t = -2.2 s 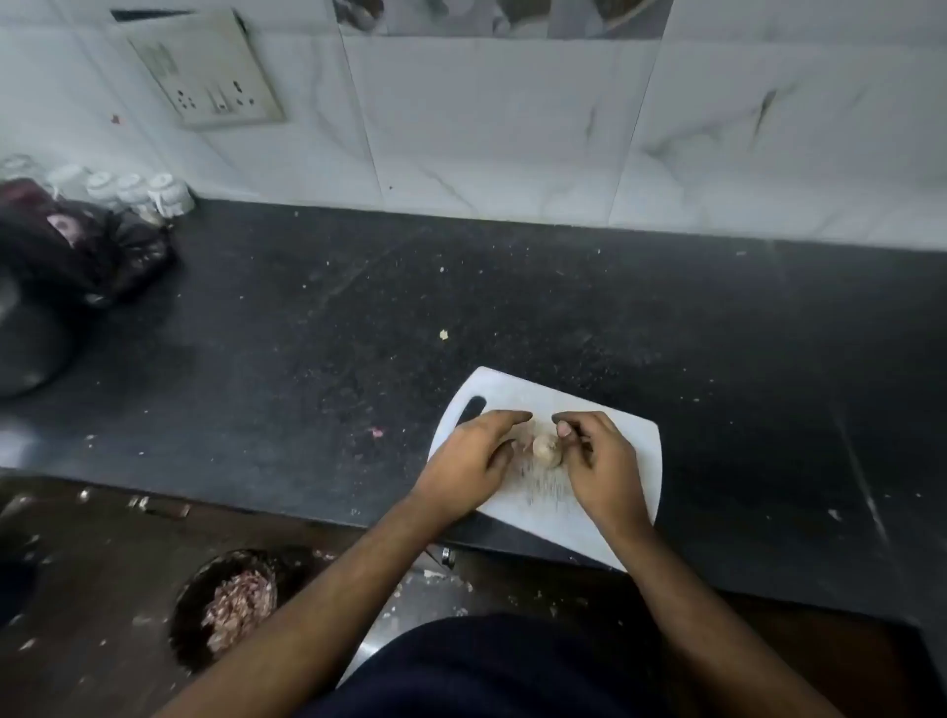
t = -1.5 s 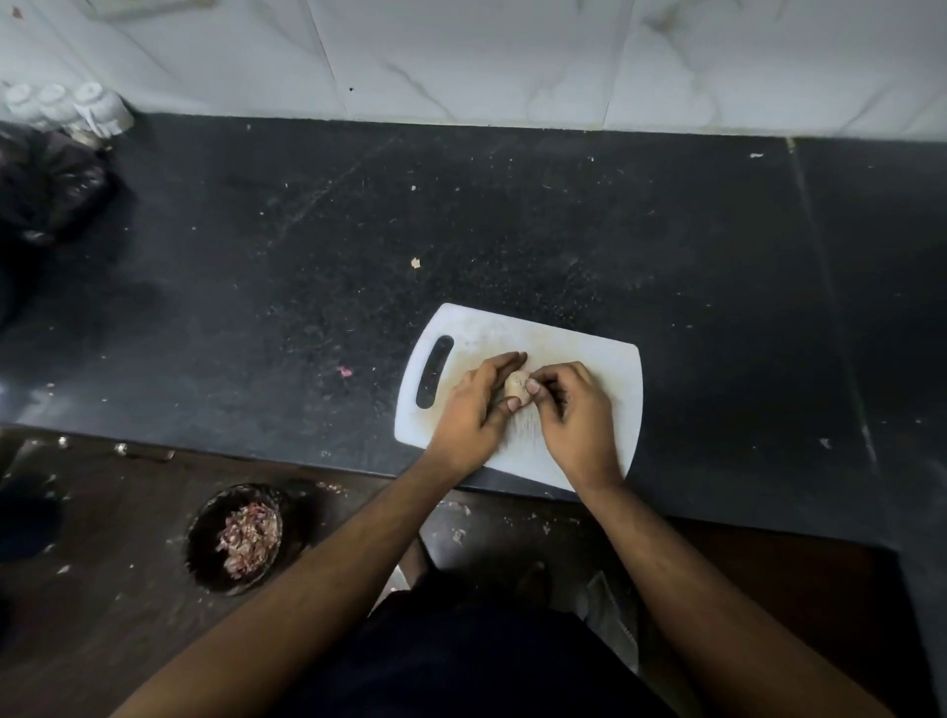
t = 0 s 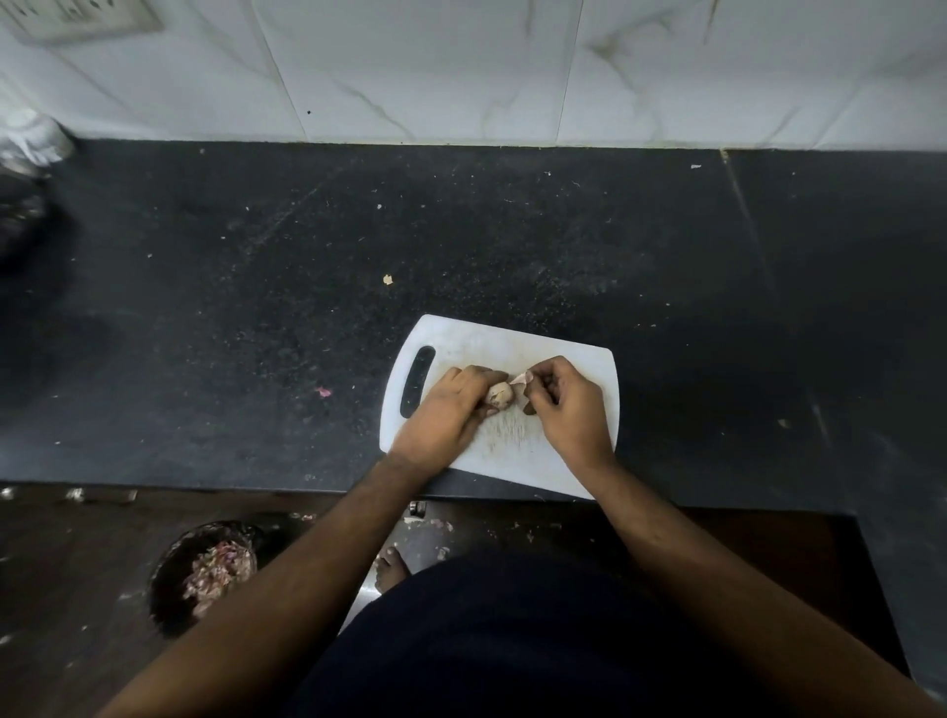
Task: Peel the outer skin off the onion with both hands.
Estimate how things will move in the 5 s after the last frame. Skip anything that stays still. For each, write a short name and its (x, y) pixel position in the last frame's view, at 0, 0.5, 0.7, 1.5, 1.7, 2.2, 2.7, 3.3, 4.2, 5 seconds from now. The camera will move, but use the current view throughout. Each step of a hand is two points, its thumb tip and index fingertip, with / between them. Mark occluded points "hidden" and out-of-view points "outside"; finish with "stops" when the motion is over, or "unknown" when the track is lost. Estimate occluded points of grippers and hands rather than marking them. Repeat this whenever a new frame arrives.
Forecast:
left hand: (487, 406)/(503, 375) (493, 403)/(492, 377) (492, 403)/(499, 367) (504, 411)/(500, 379) (498, 412)/(499, 383) (499, 408)/(500, 374) (502, 416)/(490, 391) (502, 422)/(485, 397) (503, 407)/(494, 352) (491, 405)/(494, 373)
right hand: (532, 378)/(532, 378) (513, 390)/(505, 372) (502, 395)/(507, 383) (523, 391)/(523, 384) (527, 386)/(528, 380) (530, 390)/(511, 358) (494, 401)/(501, 387) (505, 403)/(505, 393) (500, 391)/(503, 371) (505, 383)/(508, 380)

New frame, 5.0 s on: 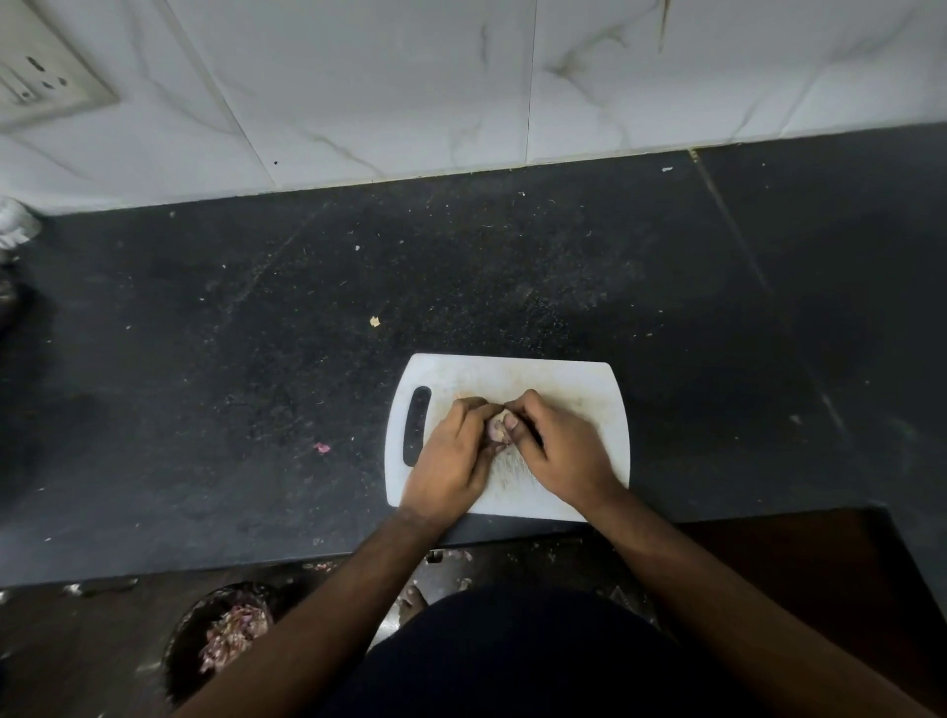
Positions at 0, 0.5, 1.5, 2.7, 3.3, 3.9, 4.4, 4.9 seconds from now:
right hand: (509, 417)/(511, 412) (541, 412)/(526, 397) (508, 423)/(507, 419) (537, 407)/(536, 398) (507, 421)/(513, 416) (523, 417)/(519, 415) (508, 434)/(498, 410) (506, 426)/(502, 417)

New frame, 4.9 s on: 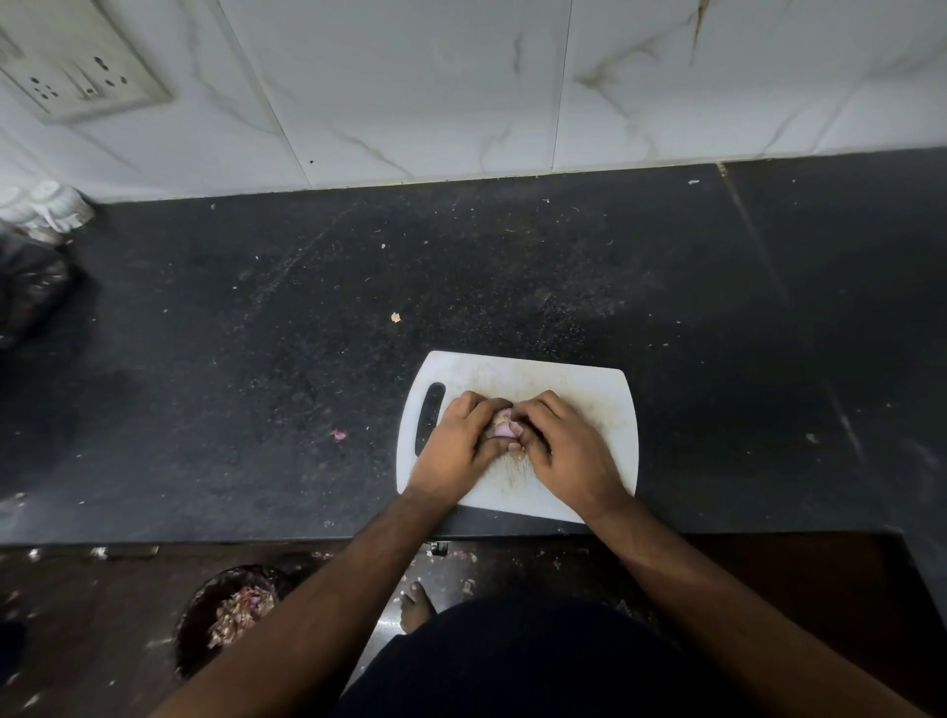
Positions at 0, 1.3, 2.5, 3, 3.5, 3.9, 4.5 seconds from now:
small red onion: (505, 425) (505, 420) (515, 421) (513, 416) (512, 411) (509, 403) (505, 419)
left hand: (516, 437)/(507, 403) (521, 428)/(505, 409) (526, 417)/(500, 419) (518, 422)/(508, 410) (510, 422)/(502, 409) (513, 415)/(508, 399) (516, 427)/(509, 398)
right hand: (515, 424)/(513, 416) (522, 424)/(516, 414) (520, 414)/(536, 431) (515, 415)/(520, 402) (514, 425)/(525, 422) (537, 418)/(540, 393) (532, 424)/(517, 397)

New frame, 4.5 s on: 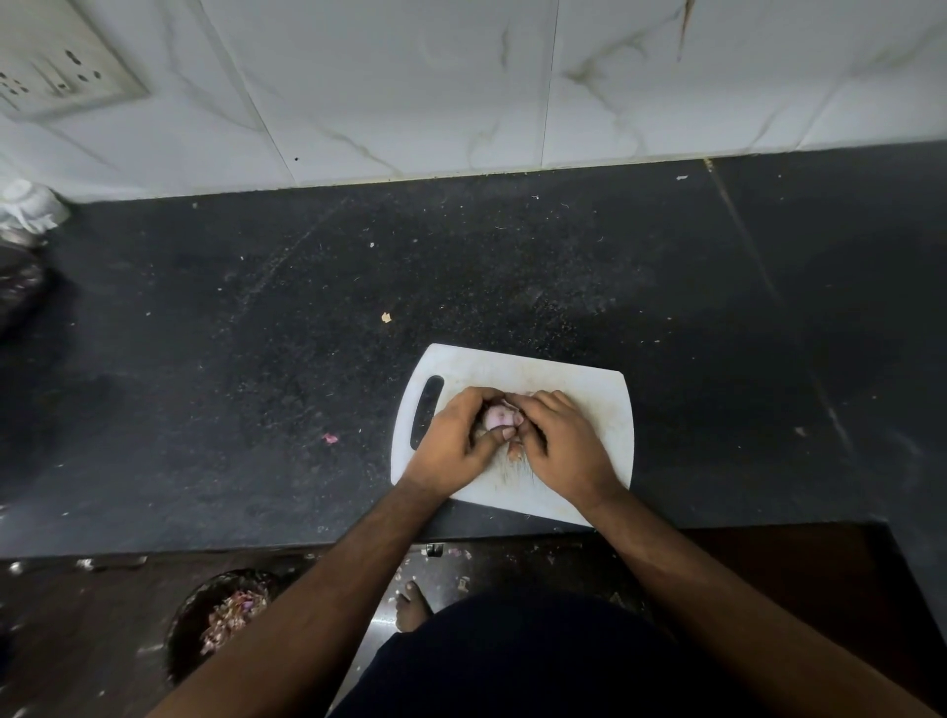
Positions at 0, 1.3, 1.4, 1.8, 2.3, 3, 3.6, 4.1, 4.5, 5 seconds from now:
left hand: (511, 427)/(503, 397) (503, 427)/(511, 394) (509, 429)/(514, 395) (513, 432)/(492, 392) (516, 437)/(511, 400) (511, 437)/(506, 408) (513, 439)/(508, 407) (505, 441)/(494, 407) stops
right hand: (526, 423)/(511, 396) (554, 397)/(545, 383) (538, 408)/(531, 381) (516, 412)/(514, 404) (525, 409)/(524, 412) (508, 412)/(519, 416) (538, 401)/(530, 401) (517, 405)/(523, 418) (520, 399)/(524, 417) (526, 403)/(528, 411)

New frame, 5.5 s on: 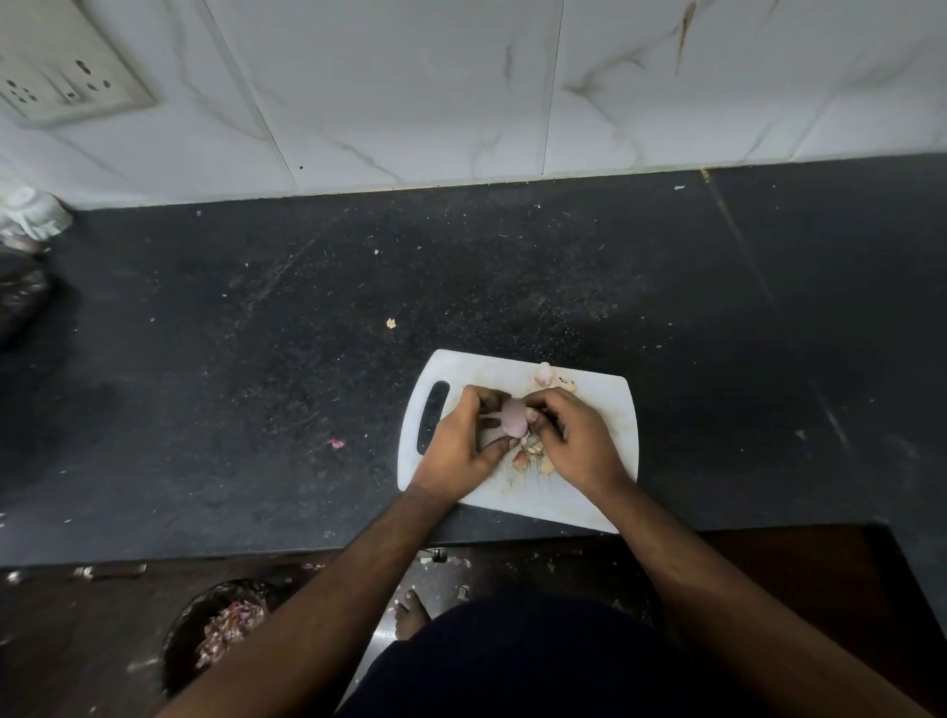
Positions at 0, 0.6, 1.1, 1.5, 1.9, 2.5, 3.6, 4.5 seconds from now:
left hand: (516, 437)/(498, 403) (521, 444)/(508, 404) (520, 442)/(506, 424) (524, 444)/(510, 422) (524, 445)/(501, 423) (521, 449)/(505, 423) (518, 445)/(503, 421) (505, 416)/(502, 388)
right hand: (530, 413)/(523, 407) (516, 421)/(522, 417) (538, 423)/(535, 426) (548, 416)/(543, 421) (548, 412)/(529, 396) (531, 429)/(532, 431) (521, 425)/(523, 422) (527, 405)/(526, 414)

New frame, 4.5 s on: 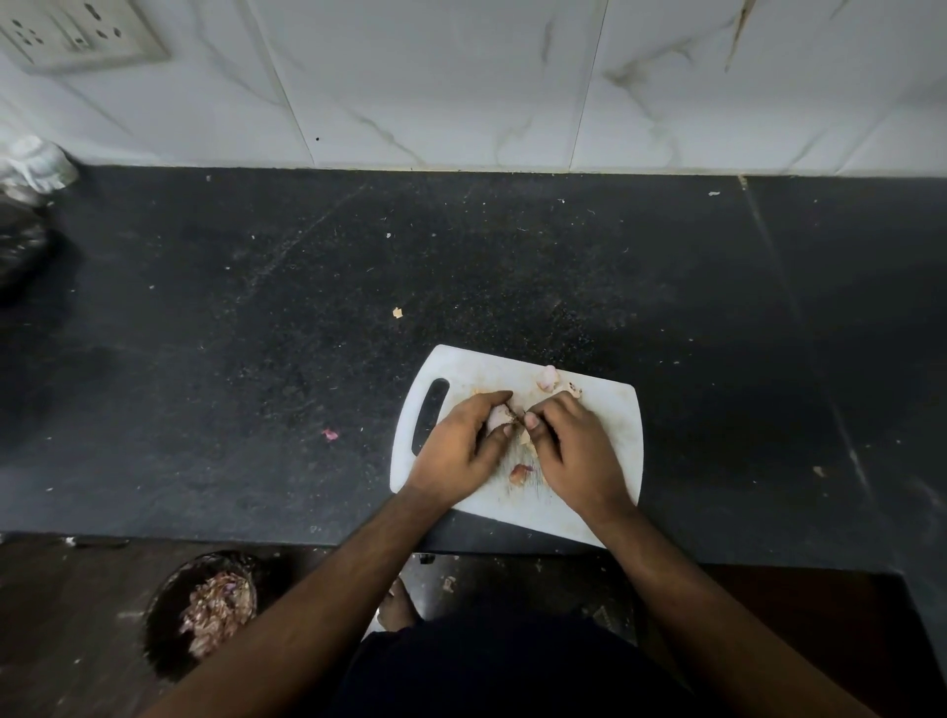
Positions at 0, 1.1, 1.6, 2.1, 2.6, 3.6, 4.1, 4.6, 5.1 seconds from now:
small red onion: (500, 419) (512, 428) (534, 414) (517, 420) (507, 433) (512, 428) (510, 425) (506, 426) (513, 430)
left hand: (508, 425)/(507, 394) (506, 443)/(499, 382) (524, 441)/(505, 393) (527, 447)/(515, 406) (519, 454)/(510, 402) (514, 439)/(512, 401) (506, 425)/(511, 400) (513, 441)/(506, 406) (513, 439)/(518, 407)
right hand: (532, 415)/(531, 423) (503, 439)/(523, 423) (526, 432)/(542, 396) (526, 438)/(526, 397) (542, 442)/(527, 434) (541, 434)/(522, 428) (534, 423)/(523, 411) (527, 435)/(525, 432) (528, 439)/(525, 429)

